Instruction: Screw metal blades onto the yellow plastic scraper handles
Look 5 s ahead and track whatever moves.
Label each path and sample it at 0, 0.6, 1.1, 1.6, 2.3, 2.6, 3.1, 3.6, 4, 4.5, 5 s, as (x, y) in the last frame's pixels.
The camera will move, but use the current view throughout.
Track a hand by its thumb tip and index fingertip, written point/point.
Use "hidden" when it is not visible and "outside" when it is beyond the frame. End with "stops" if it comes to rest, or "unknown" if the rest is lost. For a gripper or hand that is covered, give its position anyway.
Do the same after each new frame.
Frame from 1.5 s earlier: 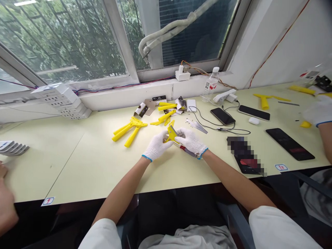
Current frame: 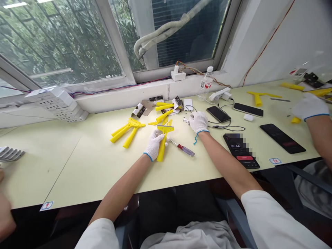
yellow scraper with metal blade: (163, 142) (163, 142) (164, 147) (164, 148) (164, 148) (164, 148) (164, 149) (158, 141) (152, 139) (153, 140) (155, 140)
red-handled screwdriver: (181, 147) (181, 147) (181, 147) (181, 147) (181, 147) (181, 147) (181, 147) (181, 147) (179, 145) (188, 119) (186, 121)
left hand: (165, 135)/(162, 130) (167, 136)/(164, 131) (170, 138)/(167, 133) (171, 138)/(169, 132) (171, 138)/(169, 133) (171, 139)/(169, 134) (172, 140)/(170, 135) (162, 134)/(161, 129) (153, 131)/(150, 126) (156, 132)/(153, 127) (158, 133)/(156, 128)

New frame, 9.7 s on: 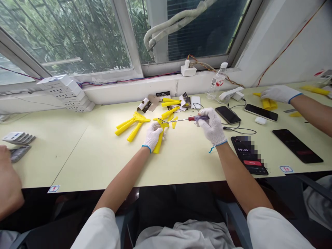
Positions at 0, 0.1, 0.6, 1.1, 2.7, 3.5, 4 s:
right hand: (200, 122)/(200, 116) (199, 120)/(200, 114) (198, 122)/(198, 116) (197, 118)/(198, 116) (198, 117)/(197, 117) (197, 117)/(194, 118) (192, 123)/(192, 119)

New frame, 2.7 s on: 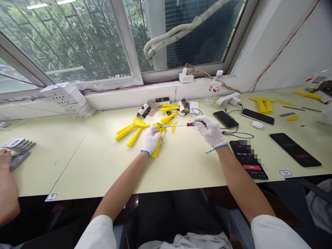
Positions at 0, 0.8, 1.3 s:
right hand: (196, 123)/(196, 122) (195, 123)/(193, 124) (191, 128)/(191, 124)

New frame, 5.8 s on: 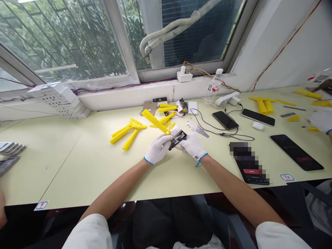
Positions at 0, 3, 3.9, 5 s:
yellow scraper with metal blade: (157, 123) (168, 111) stops
black and white cardboard sleeve: (177, 138) (183, 105) stops
yellow plastic scraper handle: (132, 138) (167, 160) (164, 168) (168, 155)
flat metal blade: hidden (196, 130) (174, 145) (182, 141)
left hand: (171, 142)/(174, 139) (175, 148)/(172, 148) (177, 155)/(175, 157) (159, 128)/(158, 124)

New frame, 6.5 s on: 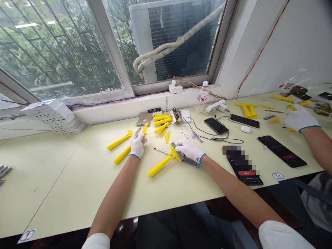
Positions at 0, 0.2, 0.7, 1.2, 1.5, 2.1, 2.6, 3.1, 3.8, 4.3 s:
yellow plastic scraper handle: (163, 163) (163, 164) (163, 163) (161, 164) (161, 165) (161, 168) (162, 172) (160, 161) (160, 164) (160, 165)
small yellow clamp plate: (145, 129) (144, 128) (160, 139) (172, 149) (172, 151) (172, 155) (174, 157) (171, 152) (172, 155) (172, 155)
left hand: (144, 134)/(141, 128) (147, 134)/(141, 127) (161, 141)/(161, 141) (170, 149)/(169, 151) (170, 150)/(170, 138) (167, 154)/(177, 148) (166, 155)/(171, 152) (170, 152)/(172, 142) (172, 156)/(171, 150) (173, 157)/(171, 149)

